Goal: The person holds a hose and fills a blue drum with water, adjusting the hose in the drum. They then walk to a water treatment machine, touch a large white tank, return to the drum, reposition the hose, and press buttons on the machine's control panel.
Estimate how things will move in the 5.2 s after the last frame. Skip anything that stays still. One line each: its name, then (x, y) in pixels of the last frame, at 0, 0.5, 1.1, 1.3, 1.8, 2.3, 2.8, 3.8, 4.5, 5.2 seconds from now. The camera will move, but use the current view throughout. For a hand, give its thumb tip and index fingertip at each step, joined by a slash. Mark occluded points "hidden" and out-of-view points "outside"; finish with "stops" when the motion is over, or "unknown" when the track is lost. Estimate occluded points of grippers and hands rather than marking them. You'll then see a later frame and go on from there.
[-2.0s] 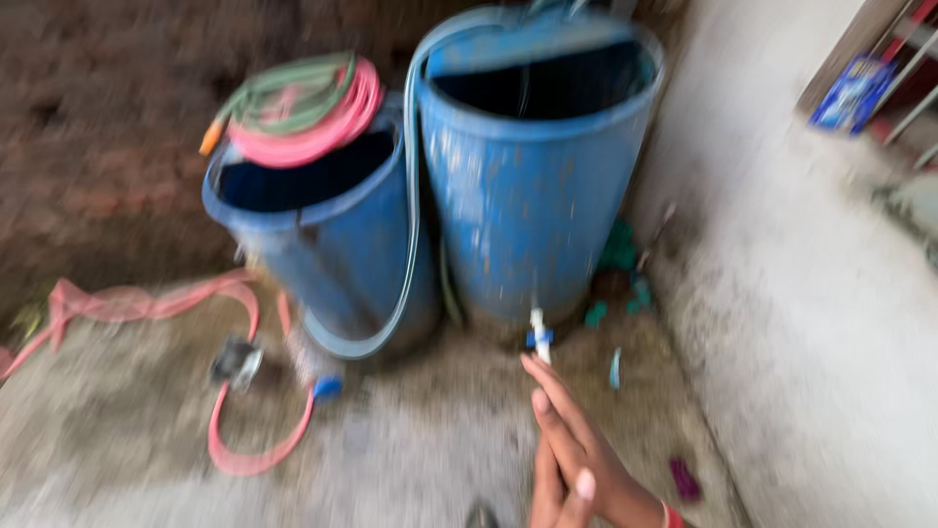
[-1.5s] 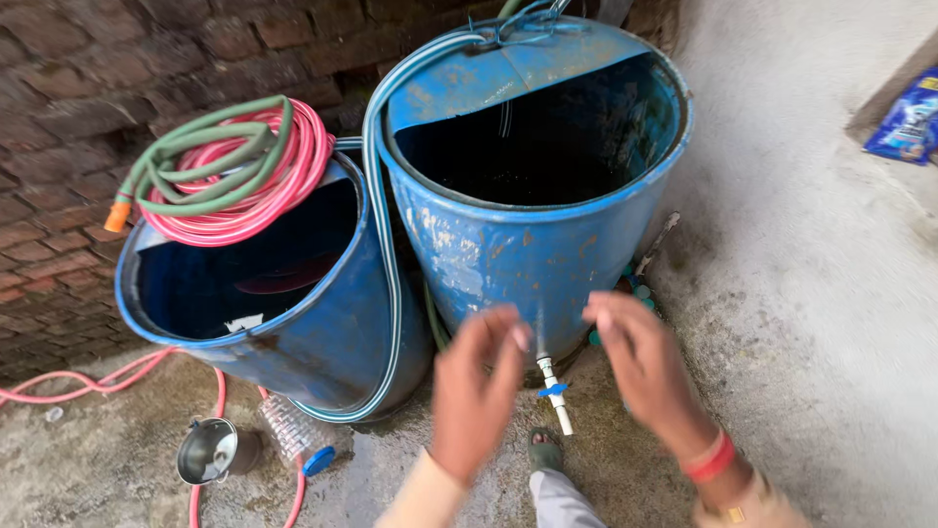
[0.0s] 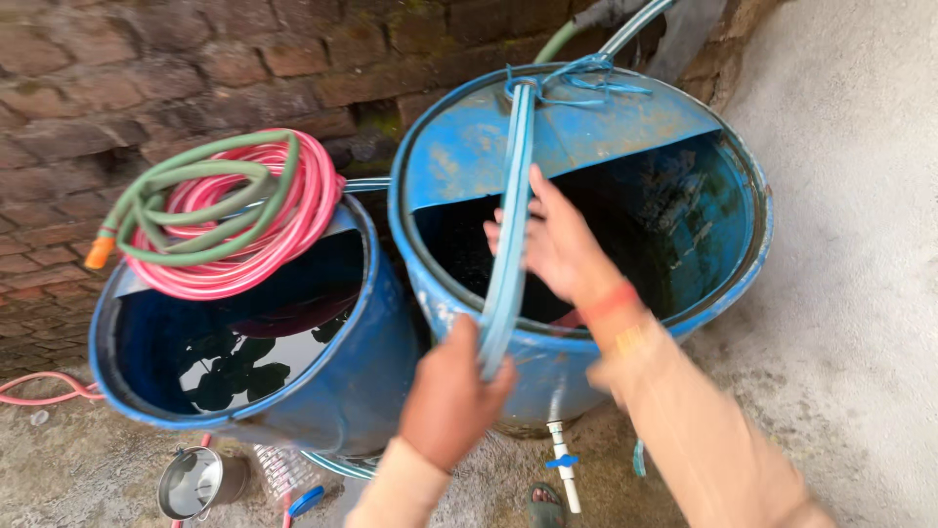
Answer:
teal and white striped hose: (503, 301) (592, 327) (749, 408) (752, 397) (727, 390) (689, 384) (720, 441) (723, 412) (725, 422) (645, 431)
left hand: (514, 359)/(482, 337) outside outside outside outside outside/(658, 522) (493, 250)/(499, 246) (498, 250)/(495, 256) (498, 250)/(492, 252) (480, 258)/(471, 258)
right hand: (540, 178)/(515, 204) (530, 318)/(531, 300) outside/(698, 496) outside (767, 517)/(739, 492) (749, 482)/(760, 410) outside/(736, 502) (736, 491)/(719, 500) (790, 520)/outside outside

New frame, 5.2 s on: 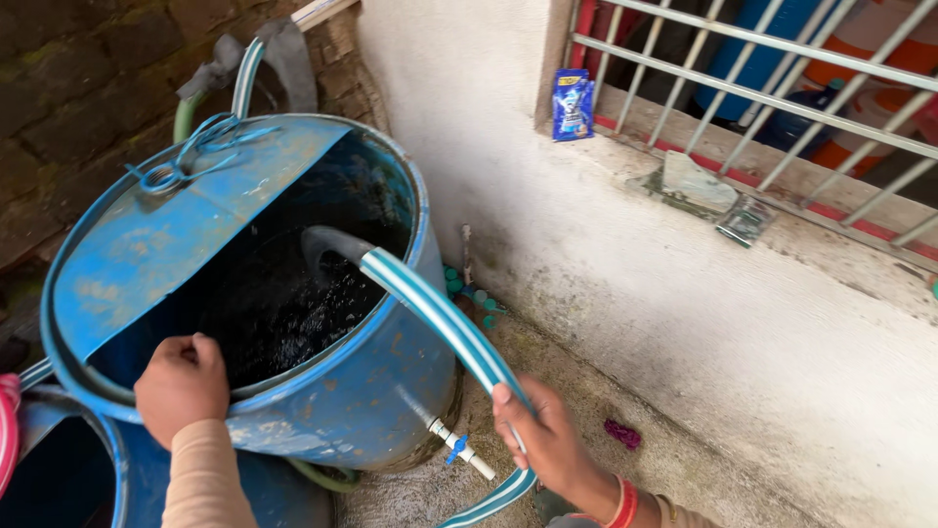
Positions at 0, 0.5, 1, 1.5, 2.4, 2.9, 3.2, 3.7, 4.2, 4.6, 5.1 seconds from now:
teal and white striped hose: (487, 367) (472, 405) (469, 397) (462, 372) (445, 371) (477, 307) (479, 297) (431, 313) (148, 387) outside outside
left hand: (199, 336)/(196, 342) (197, 336)/(198, 353) (203, 330)/(201, 342) (200, 317)/(205, 334) (200, 317)/(206, 333) (199, 318)/(205, 335) (239, 339)/(236, 351) (508, 458)/(472, 449) (194, 447)/(98, 406) outside outside
right hand: (501, 392)/(501, 416) (481, 424)/(482, 449) (484, 424)/(491, 446) (499, 387)/(496, 415) (487, 389)/(488, 419) (522, 335)/(507, 364) (522, 326)/(503, 355) (445, 321)/(429, 358) (320, 256)/(315, 296) (316, 263)/(336, 268) (325, 262)/(344, 266)

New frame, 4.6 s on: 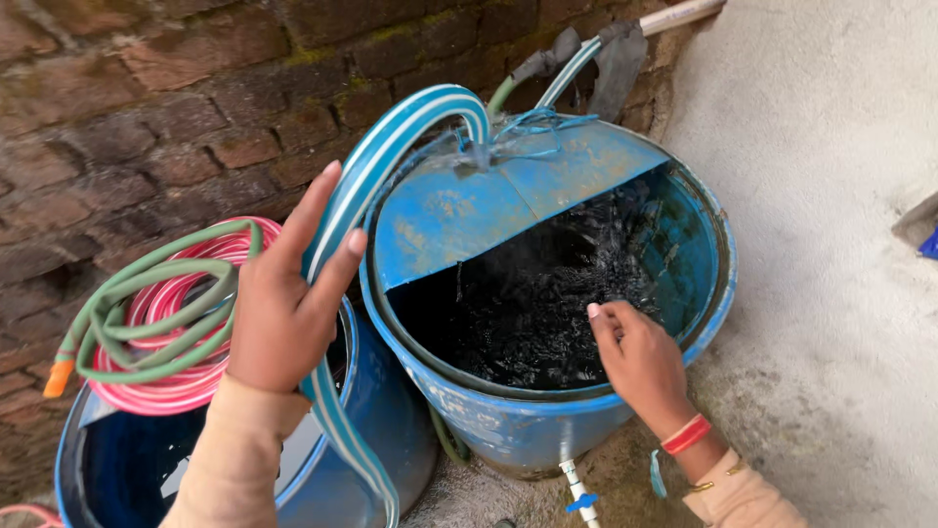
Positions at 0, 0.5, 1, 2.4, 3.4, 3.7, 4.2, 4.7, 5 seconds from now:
teal and white striped hose: (337, 220) (333, 168) (357, 196) (381, 278) hidden hidden hidden hidden hidden
left hand: (360, 240)/(330, 167) (358, 167)/(333, 111) (399, 147)/(391, 105) (551, 341)/(535, 281) unknown
right hand: (593, 309)/(602, 317) (603, 313)/(613, 320) (604, 315)/(613, 321) (635, 371)/(640, 367) unknown

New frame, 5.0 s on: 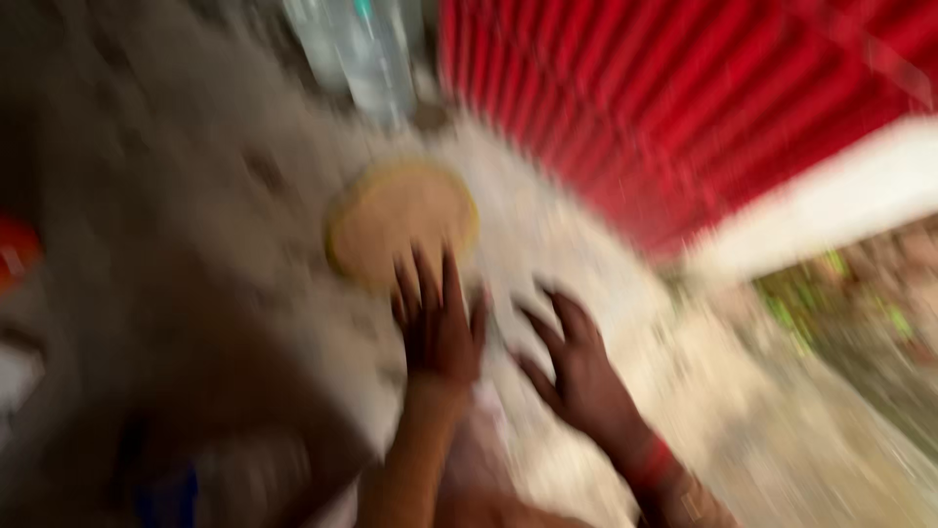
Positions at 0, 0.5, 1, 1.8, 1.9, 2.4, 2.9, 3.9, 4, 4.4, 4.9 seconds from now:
left hand: (483, 280)/(440, 235) (233, 123)/(168, 85) outside outside outside outside outside outside outside outside outside
right hand: (509, 343)/(514, 292) (279, 128)/(261, 84) outside outside outside outside outside outside outside outside outside

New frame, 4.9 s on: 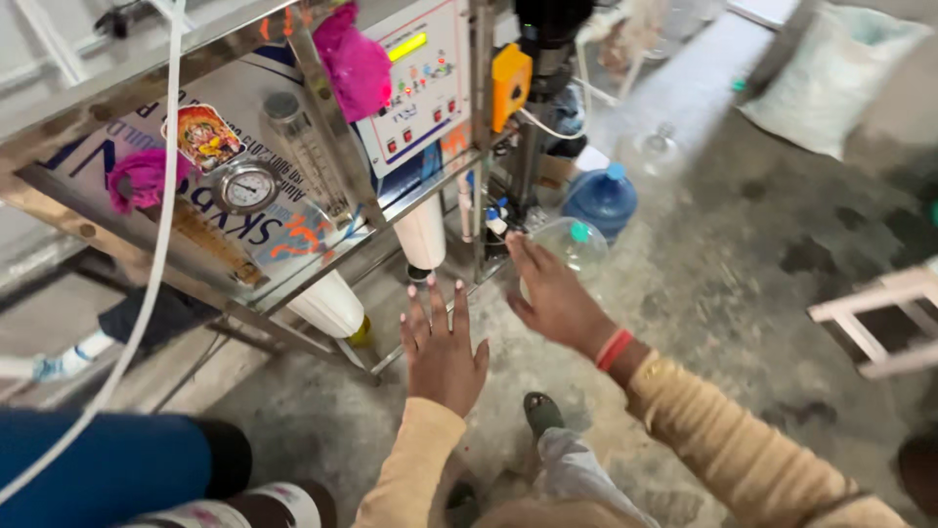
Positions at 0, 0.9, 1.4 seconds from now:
left hand: (485, 342)/(456, 282) (469, 261)/(429, 216) (468, 260)/(427, 216)
right hand: (506, 296)/(511, 234) (461, 176)/(445, 113) (465, 175)/(445, 114)

